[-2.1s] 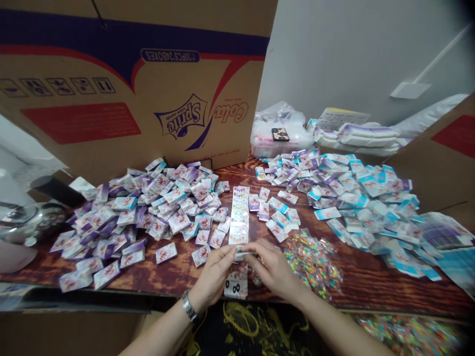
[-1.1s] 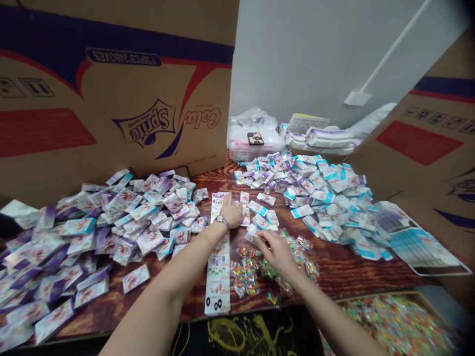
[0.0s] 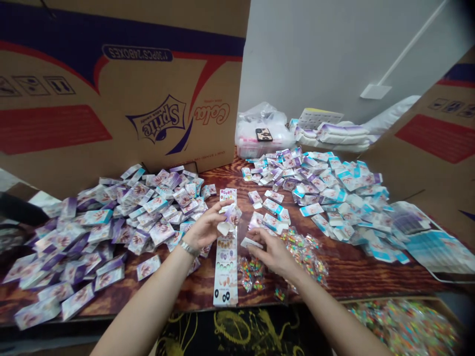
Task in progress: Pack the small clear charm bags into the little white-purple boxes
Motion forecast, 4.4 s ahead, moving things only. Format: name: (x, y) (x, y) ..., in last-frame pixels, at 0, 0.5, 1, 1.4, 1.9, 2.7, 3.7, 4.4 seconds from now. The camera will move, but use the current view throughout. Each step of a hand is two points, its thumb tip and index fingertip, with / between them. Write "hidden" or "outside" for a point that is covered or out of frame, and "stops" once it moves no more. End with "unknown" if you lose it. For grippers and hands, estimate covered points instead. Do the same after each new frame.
colorful sticker strip: (250, 243) (233, 253) (234, 254) hidden hidden hidden hidden hidden
small white-purple box: (229, 218) (216, 241) (223, 255) (229, 258) (227, 253) (230, 251) (234, 255) (229, 257)
left hand: (227, 219)/(234, 202) (221, 240)/(219, 227) (231, 269)/(229, 246) (225, 268)/(230, 248) (223, 264)/(228, 247) (226, 262)/(230, 243) (230, 268)/(238, 254) (227, 265)/(234, 249)
right hand: (249, 246)/(248, 238) (240, 256)/(230, 252) (242, 256)/(232, 256) (241, 252)/(235, 248) (240, 265)/(228, 259) (241, 258)/(232, 252) (233, 256)/(232, 248) (235, 254)/(231, 248)

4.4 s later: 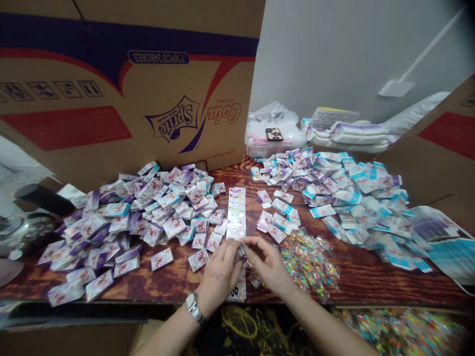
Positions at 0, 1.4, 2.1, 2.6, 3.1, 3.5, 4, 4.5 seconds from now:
colorful sticker strip: (237, 234) (237, 234) (234, 243) (234, 245) (233, 246) (221, 275) (232, 253) (232, 260)
left hand: (237, 260)/(244, 245) (233, 257)/(230, 231) (206, 208)/(203, 189) (233, 261)/(243, 266) (234, 260)/(240, 264) (226, 242)/(236, 248) (244, 264)/(248, 267) (232, 255)/(236, 256)
right hand: (246, 249)/(241, 244) (243, 264)/(235, 246) (234, 240)/(231, 219) (238, 233)/(231, 229) (234, 236)/(229, 231) (242, 298)/(228, 301) (249, 241)/(240, 234) (242, 269)/(229, 264)

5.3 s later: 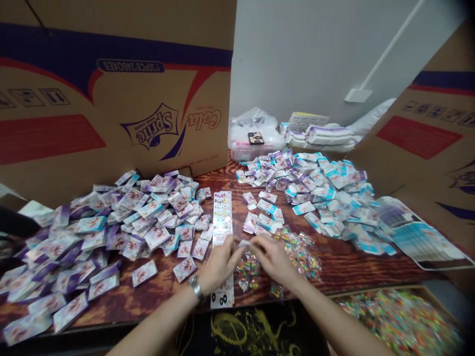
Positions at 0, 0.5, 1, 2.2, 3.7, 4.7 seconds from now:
colorful sticker strip: (246, 244) (264, 234) (254, 259) (230, 256) hidden hidden
small white-purple box: (250, 223) (240, 221) (231, 219) (217, 258) (224, 259) (227, 258)
left hand: (242, 247)/(244, 243) (258, 226)/(257, 217) (238, 219)/(237, 210) (220, 268)/(219, 245) (221, 271)/(225, 245) (222, 268)/(228, 250)
right hand: (252, 246)/(250, 251) (272, 241)/(272, 245) (255, 257)/(250, 252) (239, 259)/(225, 254) (229, 258)/(226, 254) (231, 255)/(227, 253)

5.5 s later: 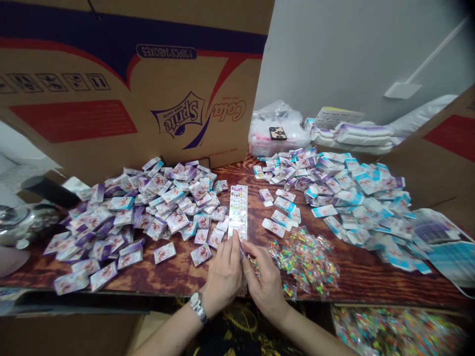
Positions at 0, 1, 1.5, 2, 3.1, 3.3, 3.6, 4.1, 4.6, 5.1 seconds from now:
colorful sticker strip: (238, 232) (237, 240) (237, 240) (241, 250) (239, 256) (238, 255) (246, 250) (301, 221) (287, 242) (277, 231)
small white-purple box: (274, 227) (274, 227) (274, 227) (274, 227) (274, 227) (274, 227) (274, 227) (284, 224) hidden hidden
left hand: (239, 258)/(237, 232) (208, 201)/(204, 180) (228, 248)/(244, 254) (241, 259)/(250, 257) (234, 249)/(239, 245) (242, 259)/(241, 242) (243, 254)/(243, 240) (284, 233)/(288, 225) (280, 231)/(281, 229) (266, 222)/(269, 221)
right hand: (248, 260)/(243, 243) (237, 234)/(235, 212) (241, 238)/(231, 230) (254, 238)/(243, 233) (243, 264)/(237, 262) (242, 260)/(241, 260) (247, 256)/(243, 245) (304, 227)/(299, 223) (288, 243)/(284, 244) (279, 232)/(278, 233)

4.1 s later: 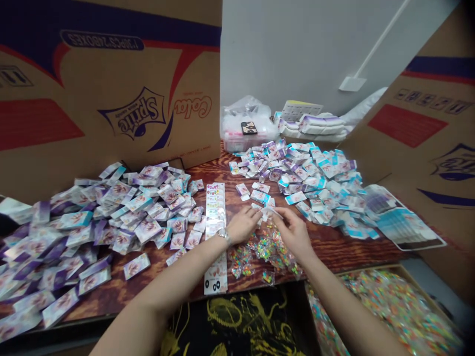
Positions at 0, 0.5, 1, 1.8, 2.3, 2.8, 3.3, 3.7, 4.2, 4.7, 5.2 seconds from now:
colorful sticker strip: (270, 212) (261, 233) (253, 224) (246, 228) (216, 239) (212, 242) (209, 245) (208, 246) hidden hidden hidden
small white-purple box: (258, 217) hidden hidden (206, 216) (203, 245) (199, 252) (196, 255) (196, 256) (195, 257) (173, 251) (140, 249)
left hand: (258, 224)/(262, 216) (256, 223)/(257, 221) (243, 217)/(246, 215) (209, 209)/(208, 213) (204, 228)/(210, 234) (200, 235)/(204, 244) (197, 237)/(202, 247) (199, 245)/(204, 246) (194, 266)/(197, 243) (174, 270)/(177, 240) (150, 258)/(149, 232)
right hand: (273, 217)/(269, 214) (262, 233)/(259, 235) (255, 224)/(255, 225) (246, 229)/(245, 226) (224, 241)/(216, 240) (219, 252)/(212, 252) (220, 254)/(207, 253) (213, 248)/(208, 247) (204, 249)/(206, 243) (179, 245)/(185, 239) (156, 251)/(144, 248)

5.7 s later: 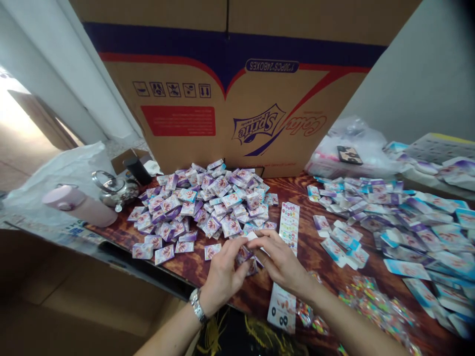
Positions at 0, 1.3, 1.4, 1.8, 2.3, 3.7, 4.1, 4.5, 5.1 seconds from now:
small white-purple box: (248, 255) (278, 270) (279, 269) (282, 269) (282, 272) hidden hidden hidden hidden
colorful sticker strip: (286, 252) (286, 252) (286, 252) (286, 252) (286, 252) (286, 252) (286, 252) (291, 268) (303, 309)
left hand: (245, 261)/(249, 241) (270, 282)/(276, 258) (271, 282)/(278, 257) (273, 276)/(277, 252) (276, 279)/(278, 253) (289, 298)/(299, 283) (284, 306)/(295, 291) (284, 306)/(296, 291) (278, 261)/(299, 274)
right hand: (257, 252)/(248, 249) (288, 276)/(283, 269) (289, 274)/(284, 270) (294, 284)/(290, 264) (294, 284)/(289, 267) (290, 265)/(288, 236) (286, 266)/(283, 239) (285, 256)/(281, 241) (324, 349)/(302, 335)

